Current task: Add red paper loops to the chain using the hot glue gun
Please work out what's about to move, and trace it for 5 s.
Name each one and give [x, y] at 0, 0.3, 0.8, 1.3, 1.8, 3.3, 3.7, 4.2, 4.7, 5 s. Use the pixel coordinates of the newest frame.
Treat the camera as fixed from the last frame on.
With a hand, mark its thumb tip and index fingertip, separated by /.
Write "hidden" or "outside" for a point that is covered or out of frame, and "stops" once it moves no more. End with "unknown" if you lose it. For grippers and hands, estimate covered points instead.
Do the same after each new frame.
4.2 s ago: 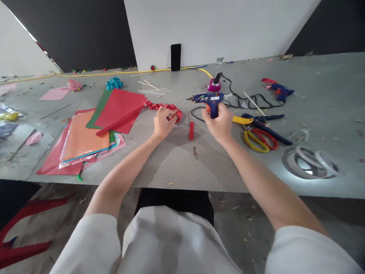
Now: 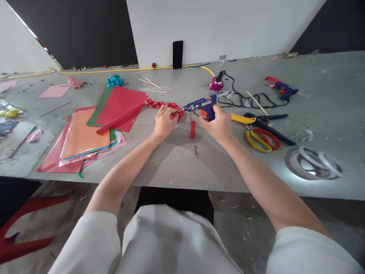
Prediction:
blue hot glue gun with orange trigger: [205, 105] [206, 104] [205, 105] [206, 104] [206, 105] [209, 102] [209, 102] [214, 104] [212, 107] [213, 103]
right hand: [199, 115]/[205, 115] [199, 115]/[206, 116] [199, 114]/[206, 116] [200, 114]/[206, 116] [201, 113]/[207, 116] [202, 111]/[209, 114] [202, 111]/[209, 113] [209, 110]/[217, 106] [202, 111]/[210, 107] [190, 126]/[188, 119]

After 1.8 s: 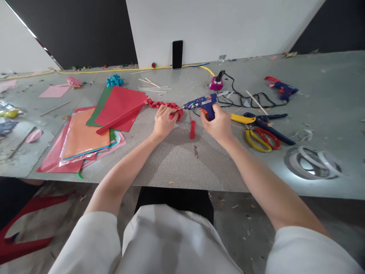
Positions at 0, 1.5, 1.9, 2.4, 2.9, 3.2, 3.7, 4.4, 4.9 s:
blue hot glue gun with orange trigger: [205, 104] [209, 102] [208, 102] [213, 104] [212, 107] [213, 102] stops
short red paper strip: [192, 130] [192, 130] [192, 130] [192, 130] [192, 130] [192, 130] [192, 129] [198, 108] [197, 111]
right hand: [200, 113]/[207, 116] [201, 110]/[209, 114] [202, 111]/[208, 113] [209, 110]/[217, 105] [202, 111]/[210, 107] [190, 126]/[188, 119] [185, 133]/[189, 122] [211, 99]/[212, 107] [208, 101]/[210, 109]

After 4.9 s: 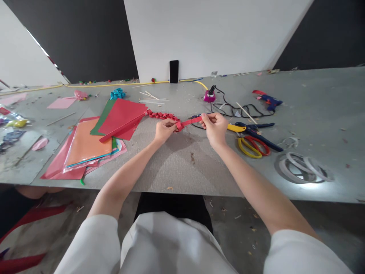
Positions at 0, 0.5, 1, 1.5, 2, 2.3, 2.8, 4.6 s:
short red paper strip: [192, 121] [188, 122] [187, 123] [185, 125] [185, 125] [185, 123] [185, 123] [180, 126]
right hand: [202, 113]/[204, 119] [199, 115]/[202, 120] [196, 117]/[199, 121] [193, 120]/[196, 123] [192, 122]/[195, 125] [190, 123]/[191, 124] [189, 125]/[186, 123] [184, 130]/[183, 131]

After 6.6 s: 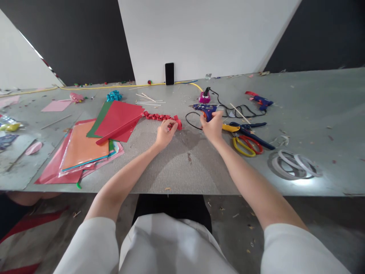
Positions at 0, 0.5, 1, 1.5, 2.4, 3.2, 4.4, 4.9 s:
blue hot glue gun with orange trigger: hidden [206, 108] [198, 111] [196, 113] [194, 113] [195, 113] [200, 118] [200, 118]

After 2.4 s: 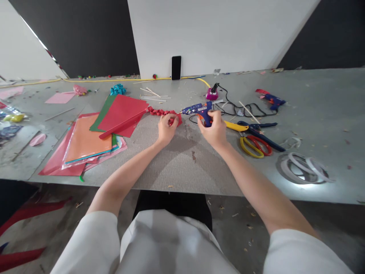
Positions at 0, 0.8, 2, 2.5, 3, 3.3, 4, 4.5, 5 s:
blue hot glue gun with orange trigger: [202, 110] [203, 109] [209, 115] stops
short red paper strip: [179, 119] [179, 119] [180, 119] [186, 120] [186, 122] [186, 123] [189, 127] stops
left hand: [176, 118]/[177, 120] [175, 118]/[177, 120] [179, 117]/[179, 120] [185, 120]/[183, 119] [184, 119]/[182, 118] [182, 120]/[184, 118] [187, 126]/[189, 124] stops
right hand: [198, 120]/[205, 114] [200, 119]/[205, 113] [194, 116]/[195, 116] [189, 119]/[188, 121] [189, 121]/[189, 122] [188, 122]/[189, 124] [191, 126]/[196, 129] [191, 126]/[196, 130] [189, 124]/[197, 130]

